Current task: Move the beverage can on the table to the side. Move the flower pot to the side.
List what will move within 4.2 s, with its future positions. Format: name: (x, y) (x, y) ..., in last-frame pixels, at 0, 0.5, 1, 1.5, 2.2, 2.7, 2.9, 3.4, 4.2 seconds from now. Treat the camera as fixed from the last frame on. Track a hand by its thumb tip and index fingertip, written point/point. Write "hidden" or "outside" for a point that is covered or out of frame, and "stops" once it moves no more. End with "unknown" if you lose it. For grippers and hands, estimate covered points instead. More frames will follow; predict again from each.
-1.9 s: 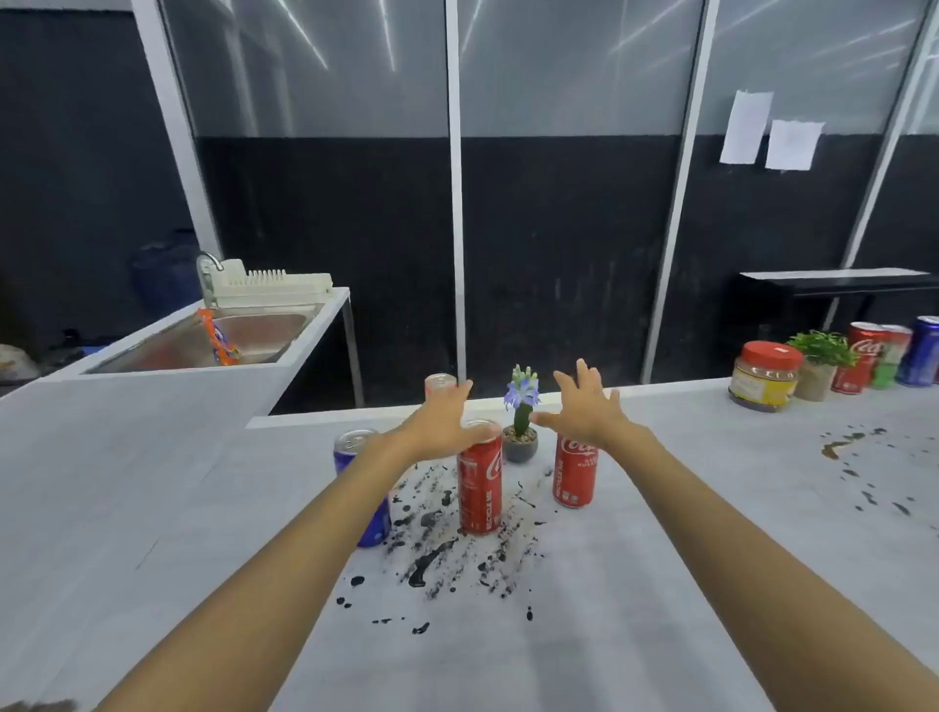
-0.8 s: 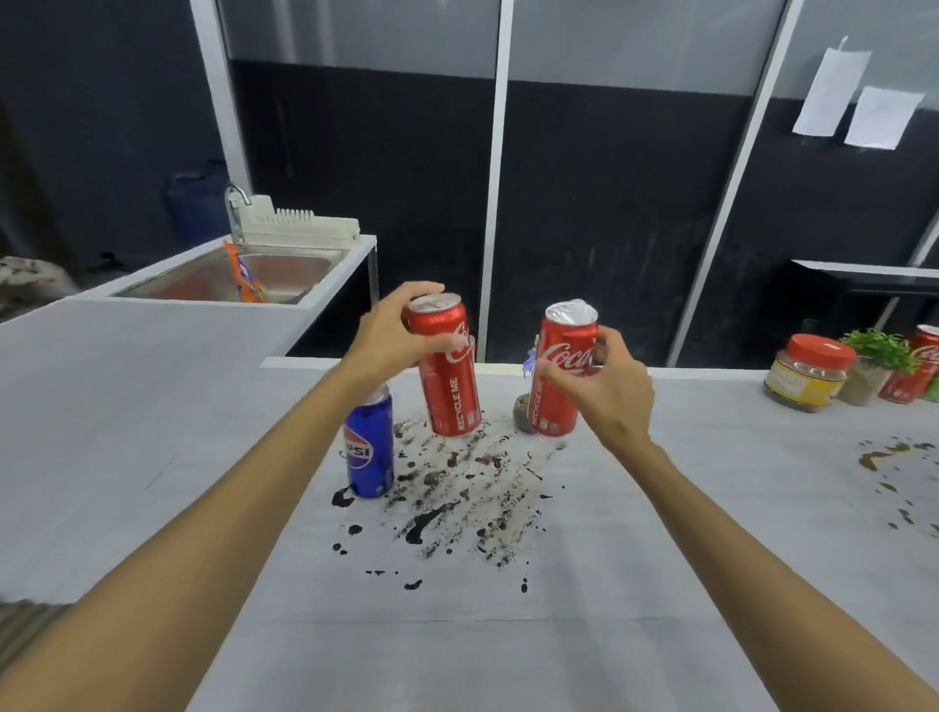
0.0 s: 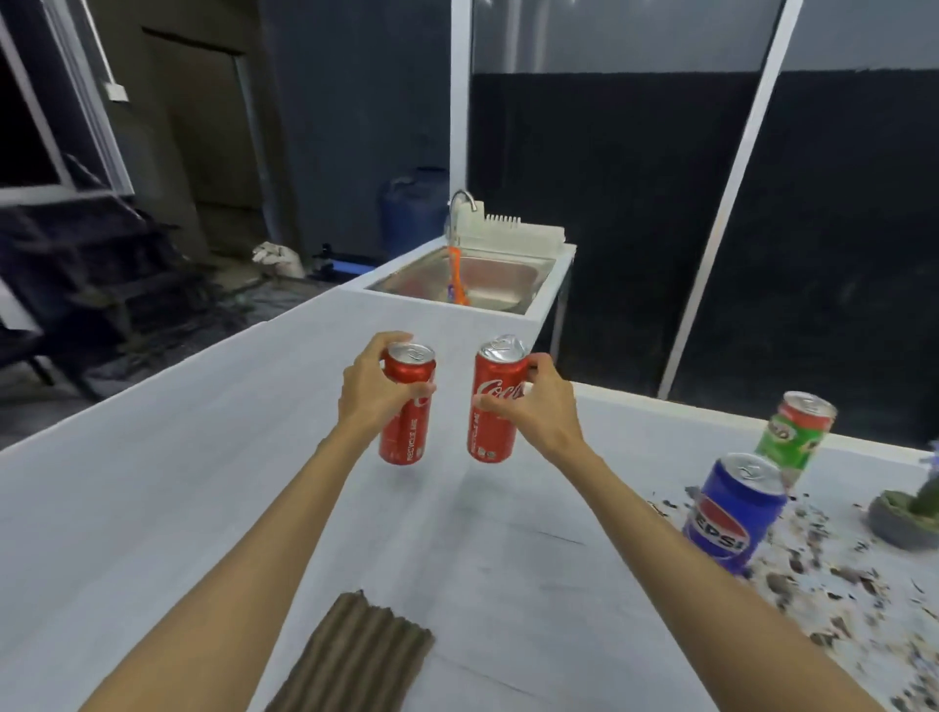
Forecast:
red Coca-Cola can: (406, 405) (384, 417) (388, 399) stops
red Coca-Cola can with dented top: (496, 401) (455, 419) (462, 402) stops
blue Pepsi can: (732, 512) (732, 512) (732, 512) (728, 522) (686, 504) (421, 470) (380, 476) stops
green Milo can: (792, 436) (792, 436) (792, 436) (796, 444) (770, 421) (533, 429) (471, 456) (464, 465) (464, 465)
left hand: (436, 384)/(411, 337) (407, 390)/(387, 352) (616, 338)/(610, 311) (805, 517)/(758, 440) (730, 477)/(683, 416) (456, 451)/(427, 393) (409, 459)/(380, 401) (476, 457)/(464, 395) (629, 524)/(607, 488)
right hand: (472, 395)/(515, 359) (436, 420)/(478, 383) (648, 364)/(670, 326) (791, 427)/(848, 403) (762, 417)/(789, 413) (520, 425)/(543, 407) (451, 456)/(484, 429) (512, 506)/(535, 471) (869, 522)/outside

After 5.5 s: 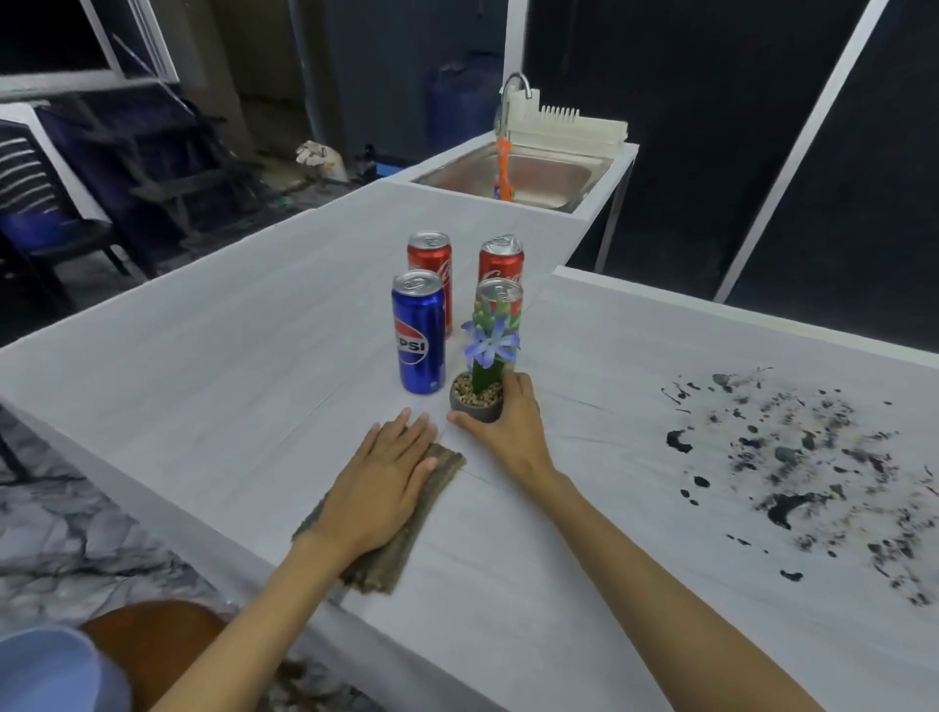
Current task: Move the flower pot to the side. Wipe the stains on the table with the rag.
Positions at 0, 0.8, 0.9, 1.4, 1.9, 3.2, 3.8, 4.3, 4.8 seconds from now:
brown striped rag: (396, 521) (392, 513) (397, 515) (443, 546) (621, 537) outside (935, 638) (883, 609) (858, 512)
left hand: (433, 455)/(435, 409) (394, 471)/(402, 421) (392, 469)/(398, 423) (387, 504)/(384, 454) (499, 522)/(493, 465) (626, 444)/(620, 406) (627, 443)/(626, 405) stops
right hand: (447, 409)/(487, 367) (450, 453)/(456, 426) (425, 463)/(423, 450) (428, 507)/(435, 461) (608, 504)/(614, 456) outside outside (886, 582)/(879, 525) (869, 492)/(860, 454)

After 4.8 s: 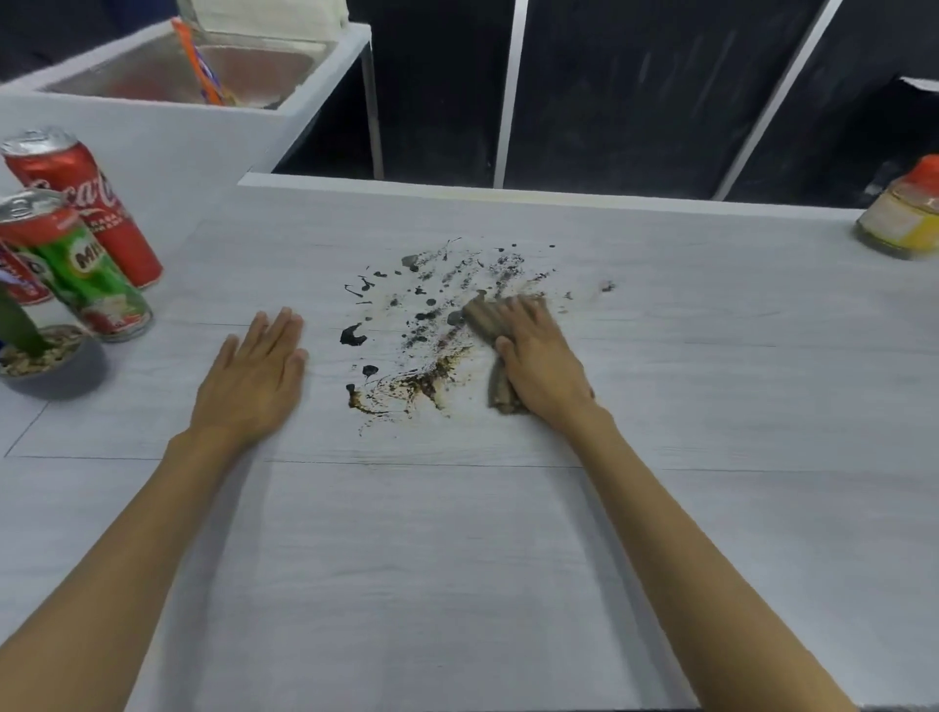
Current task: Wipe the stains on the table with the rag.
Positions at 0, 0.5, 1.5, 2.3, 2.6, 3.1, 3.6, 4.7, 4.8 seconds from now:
brown striped rag: (506, 349) (566, 301) (609, 308) (526, 249) (467, 297) (400, 273) (413, 252) (468, 294) (441, 285)
left hand: (297, 348)/(294, 311) (298, 347)/(292, 310) (298, 347)/(285, 309) (298, 344)/(287, 305) (297, 343)/(284, 303) (295, 344)/(276, 305) stops
right hand: (506, 329)/(504, 297) (572, 289)/(575, 269) (606, 291)/(603, 267) (527, 240)/(536, 236) (461, 287)/(446, 259) (387, 277)/(374, 248) (404, 241)/(394, 222) (453, 284)/(428, 261) (428, 274)/(411, 251)

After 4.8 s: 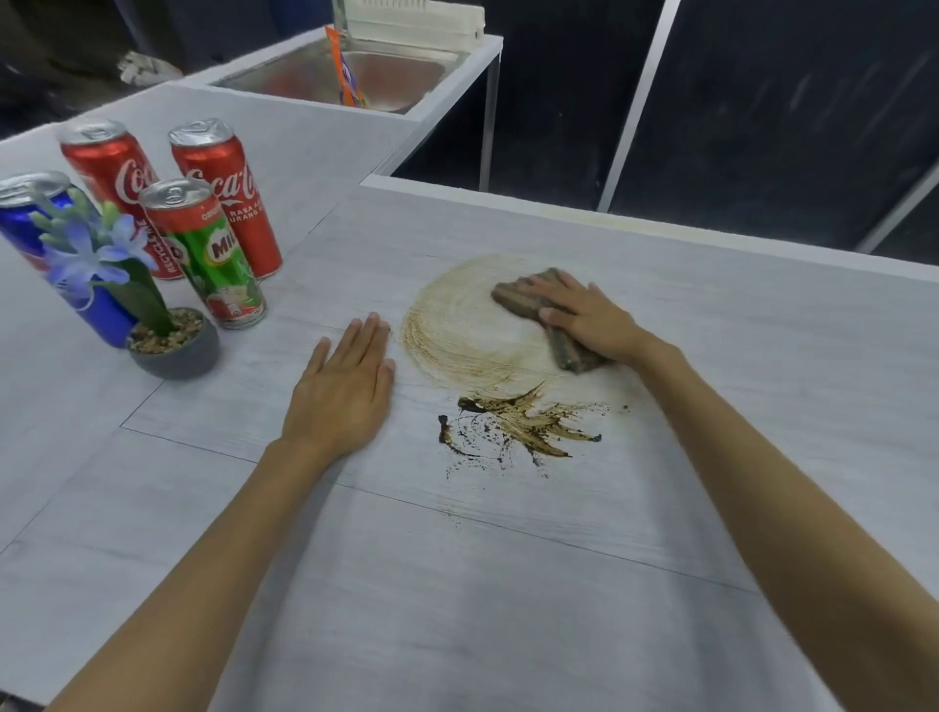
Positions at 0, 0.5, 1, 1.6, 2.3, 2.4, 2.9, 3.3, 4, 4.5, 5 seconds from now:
brown striped rag: (550, 317) (674, 388) (495, 386) (510, 380) (443, 400) (441, 457) (456, 464) (804, 551) (565, 420) (688, 710) (523, 579)
left hand: (386, 357)/(380, 314) (386, 357)/(380, 314) (388, 358)/(382, 317) (370, 360)/(382, 317) stops
right hand: (540, 304)/(524, 275) (667, 372)/(640, 337) (481, 362)/(496, 327) (481, 356)/(505, 321) (416, 382)/(441, 334) (420, 443)/(445, 386) (454, 451)/(457, 398) (856, 536)/(819, 484) (580, 391)/(575, 370) (684, 660)/(697, 592) (498, 556)/(547, 488)

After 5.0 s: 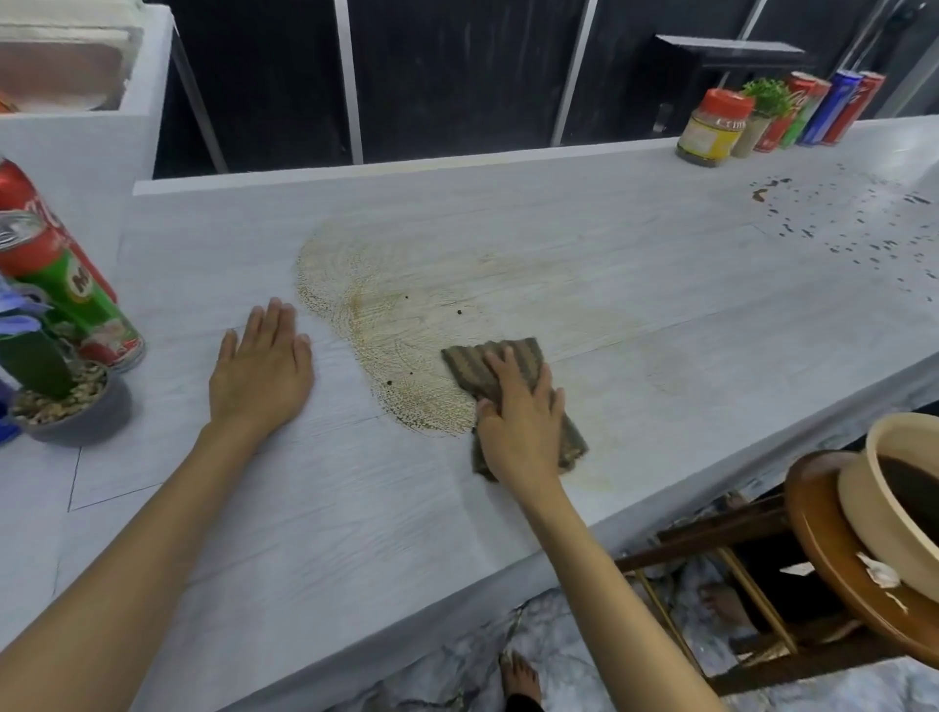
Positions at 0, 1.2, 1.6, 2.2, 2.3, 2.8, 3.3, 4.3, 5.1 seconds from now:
brown striped rag: (509, 404) (383, 328) (420, 393) (449, 337) (448, 334) (397, 322) (406, 399) (371, 216) (329, 321)
left hand: (298, 334)/(281, 301) (296, 333)/(281, 297) (296, 332)/(282, 296) (297, 332)/(284, 298) (297, 334)/(282, 299) (298, 333)/(282, 299) (295, 335)/(282, 299) (293, 327)/(267, 294) (300, 359)/(281, 331)
right hand: (489, 399)/(493, 344) (374, 317)/(351, 314) (413, 382)/(389, 388) (446, 309)/(423, 307) (447, 299)/(422, 291) (410, 336)/(389, 294) (435, 424)/(402, 382) (383, 222)/(365, 200) (367, 324)/(319, 292)

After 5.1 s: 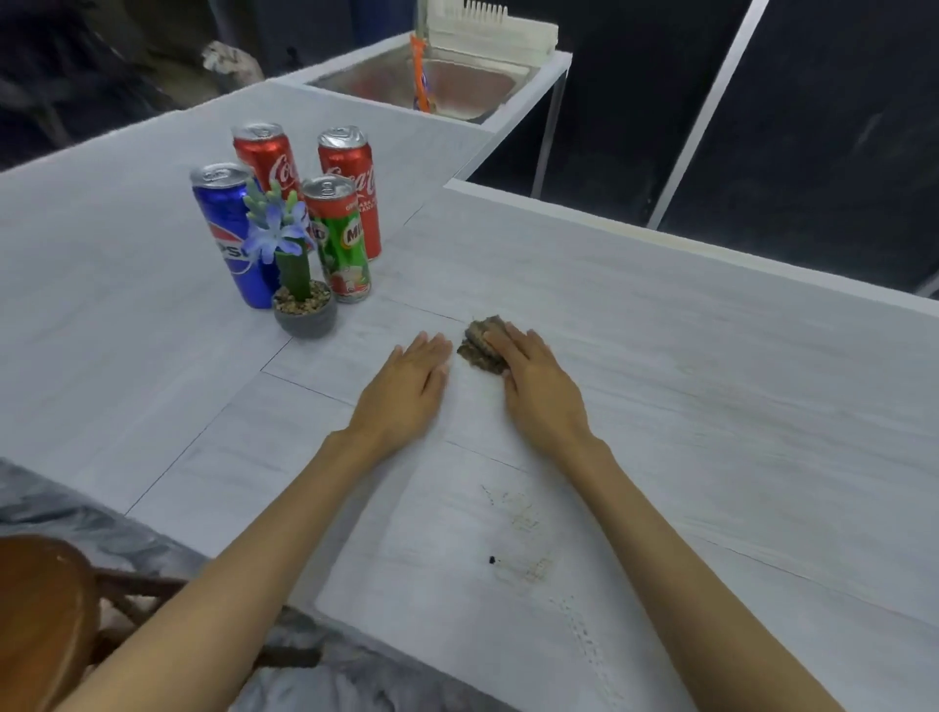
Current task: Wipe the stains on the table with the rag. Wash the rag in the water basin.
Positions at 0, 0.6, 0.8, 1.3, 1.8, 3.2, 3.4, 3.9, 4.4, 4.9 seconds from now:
brown striped rag: (486, 345) (91, 488) outside outside outside outside outside outside outside outside
left hand: (443, 361)/(448, 332) (7, 476)/outside outside outside outside outside outside outside outside outside
right hand: (514, 366)/(493, 317) (62, 474)/(5, 428) outside outside outside outside outside outside outside outside

